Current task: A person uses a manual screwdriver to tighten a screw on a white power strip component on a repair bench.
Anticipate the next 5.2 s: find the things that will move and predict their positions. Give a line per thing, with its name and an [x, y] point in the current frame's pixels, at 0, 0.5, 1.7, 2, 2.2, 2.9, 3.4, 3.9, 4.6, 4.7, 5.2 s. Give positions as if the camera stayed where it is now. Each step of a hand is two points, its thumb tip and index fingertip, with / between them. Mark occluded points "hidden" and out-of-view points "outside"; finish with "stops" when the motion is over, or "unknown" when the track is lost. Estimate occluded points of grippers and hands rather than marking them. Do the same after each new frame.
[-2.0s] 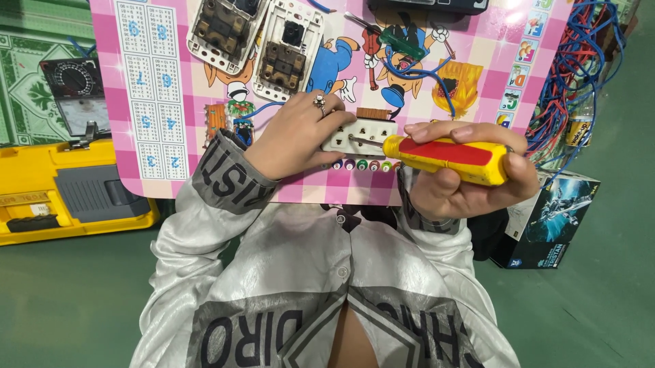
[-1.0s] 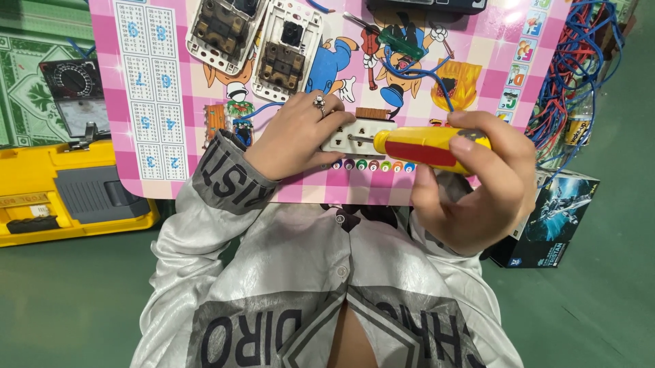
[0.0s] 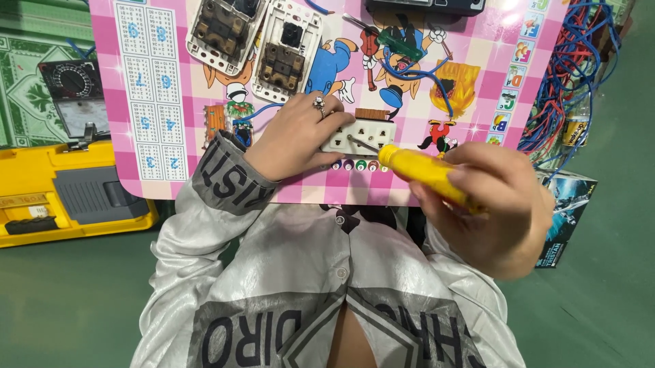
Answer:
yellow and red screwdriver: [418, 170] [419, 181] [492, 179] [492, 182] [493, 183] [473, 184] [474, 181] stops
left hand: [343, 159]/[350, 119] [344, 159]/[348, 120] [342, 124]/[344, 140] [347, 124]/[347, 137] [350, 125]/[347, 128] [341, 123]/[352, 111] [343, 127]/[339, 138] [346, 132]/[347, 143] [348, 134]/[352, 132] stops
right hand: [413, 185]/[446, 176] [421, 207]/[456, 184] [537, 198]/[587, 207] [531, 209]/[583, 213] [536, 205]/[581, 214] [502, 206]/[539, 212] [505, 202]/[542, 202] [502, 201]/[542, 201] [506, 196]/[541, 199] [508, 192]/[541, 198] [507, 198]/[541, 199]

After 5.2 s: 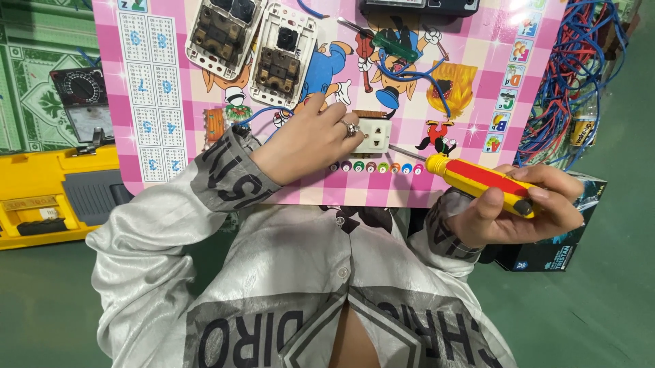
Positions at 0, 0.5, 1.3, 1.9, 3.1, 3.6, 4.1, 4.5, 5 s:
yellow and red screwdriver: [469, 178] [469, 178] [461, 175] [484, 160] [423, 169] [401, 181] [420, 171] [408, 162] [406, 154]
left hand: [343, 133]/[351, 134] [346, 133]/[339, 145] [349, 132]/[344, 142] [355, 127]/[317, 123] [341, 156]/[351, 114] [341, 157]/[349, 115] [340, 156]/[343, 120] [358, 166]/[374, 114] [369, 146]/[371, 137]
right hand: [501, 197]/[536, 197] [499, 194]/[537, 197] [487, 186]/[520, 192] [492, 154]/[562, 160] [413, 176]/[473, 181] [404, 207]/[444, 177] [395, 200]/[462, 161] [390, 202]/[427, 179] [393, 160]/[449, 137]

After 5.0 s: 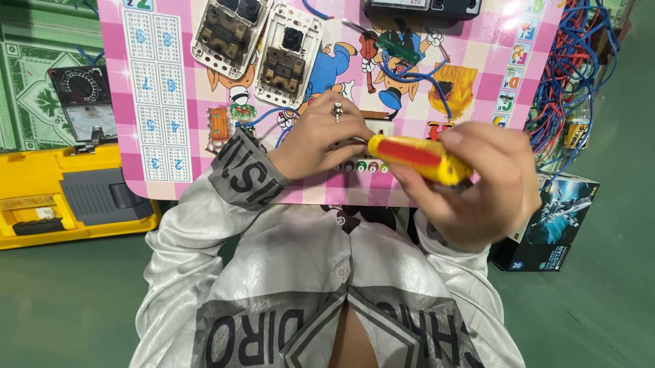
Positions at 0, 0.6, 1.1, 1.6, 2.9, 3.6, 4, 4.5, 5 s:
yellow and red screwdriver: [409, 154] [403, 162] [397, 173] [403, 155] [513, 195] [510, 193] [508, 191] [499, 187] [498, 186]
left hand: [370, 147]/[372, 138] [362, 148]/[372, 140] [363, 154]/[375, 145] [366, 151]/[373, 138] [353, 133]/[354, 142] [351, 123]/[349, 137] [357, 127]/[352, 129] [349, 133]/[352, 130] [342, 136]/[353, 134]
right hand: [396, 160]/[452, 138] [400, 171]/[424, 151] [394, 186]/[422, 176] [387, 170]/[446, 143] [527, 177]/[562, 191] [523, 176]/[552, 188] [522, 174]/[550, 186] [508, 166]/[538, 178] [506, 167]/[536, 179]

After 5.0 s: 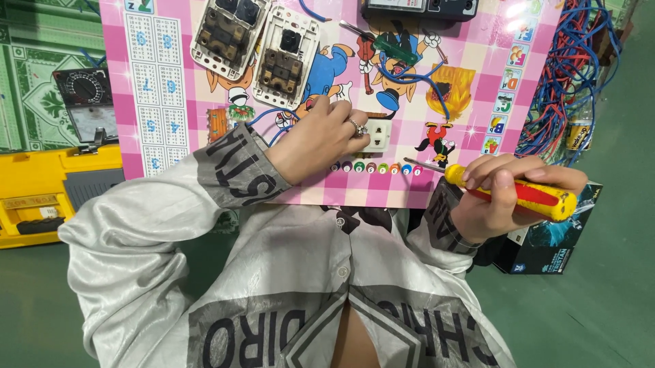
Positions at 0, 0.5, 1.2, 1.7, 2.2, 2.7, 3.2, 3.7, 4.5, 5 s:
yellow and red screwdriver: [495, 187] [495, 187] [494, 187] [478, 181] [480, 195] [445, 167] [421, 150] [396, 161] [405, 175] [404, 166]
left hand: [342, 137]/[353, 135] [347, 142]/[353, 139] [346, 139]/[360, 137] [344, 130]/[355, 116] [340, 157]/[345, 120] [346, 156]/[347, 124] [346, 156]/[347, 127] [349, 153]/[347, 125] [358, 155]/[374, 142] [375, 145]/[371, 133]
right hand: [504, 168]/[534, 179] [505, 167]/[534, 178] [502, 166]/[531, 175] [487, 164]/[505, 168] [540, 203]/[531, 200] [474, 157]/[481, 161] [417, 132]/[449, 130] [384, 168]/[408, 157] [389, 202]/[401, 184] [407, 183]/[433, 159]

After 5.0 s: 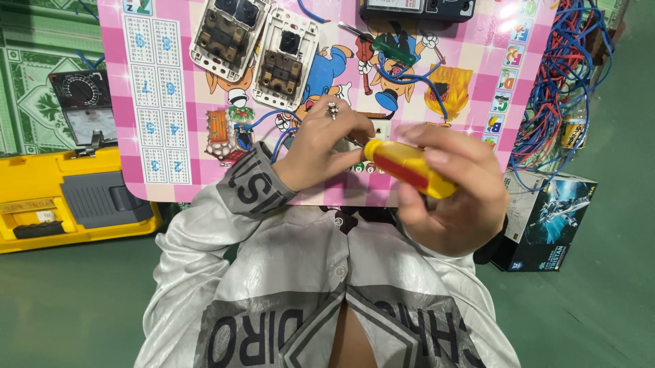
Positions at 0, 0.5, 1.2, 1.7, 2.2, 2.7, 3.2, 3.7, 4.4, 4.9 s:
yellow and red screwdriver: [403, 165] [394, 157] [393, 149] [389, 183] [406, 163] [403, 163] [390, 159] [402, 176] stops
left hand: [373, 145]/[370, 133] [363, 151]/[368, 150] [357, 141]/[359, 136] [359, 148]/[354, 146] [367, 151]/[358, 143] [364, 151]/[357, 143] [355, 147]/[349, 142] [362, 158]/[358, 151] [362, 155]/[354, 147] [364, 158]/[361, 151]
right hand: [407, 181]/[432, 157] [385, 170]/[414, 135] [374, 160]/[440, 121] [341, 205]/[390, 179] [374, 175]/[434, 144] [385, 172]/[443, 141] [369, 181]/[417, 139] [378, 189]/[444, 144] [376, 189]/[432, 149] [380, 194]/[441, 153]

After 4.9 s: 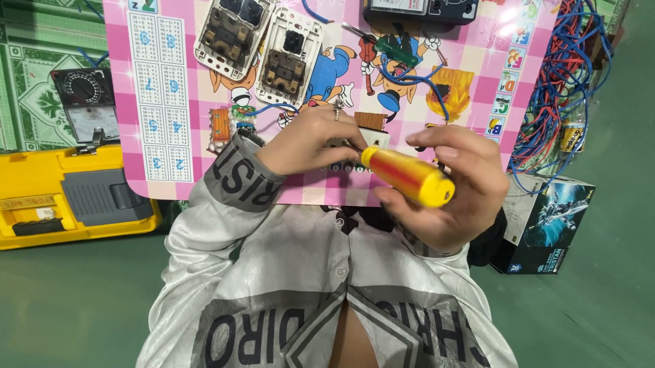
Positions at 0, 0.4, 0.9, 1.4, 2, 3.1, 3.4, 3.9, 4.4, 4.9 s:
yellow and red screwdriver: [400, 173] [388, 160] [413, 168] [488, 194] [488, 187] [425, 144] [419, 144] [410, 139] [416, 127] [413, 128]
left hand: [365, 158]/[362, 151] [355, 148]/[361, 149] [363, 159]/[377, 147] [341, 139]/[336, 125] [337, 157]/[343, 135] [349, 147]/[349, 118] stops
right hand: [382, 194]/[443, 153] [377, 203]/[433, 161] [410, 179]/[454, 161] [519, 212]/[538, 193] [551, 193]/[535, 189] [420, 139]/[475, 109] [409, 150]/[440, 118] [399, 169]/[417, 121] [413, 129]/[424, 103] [412, 157]/[414, 126]

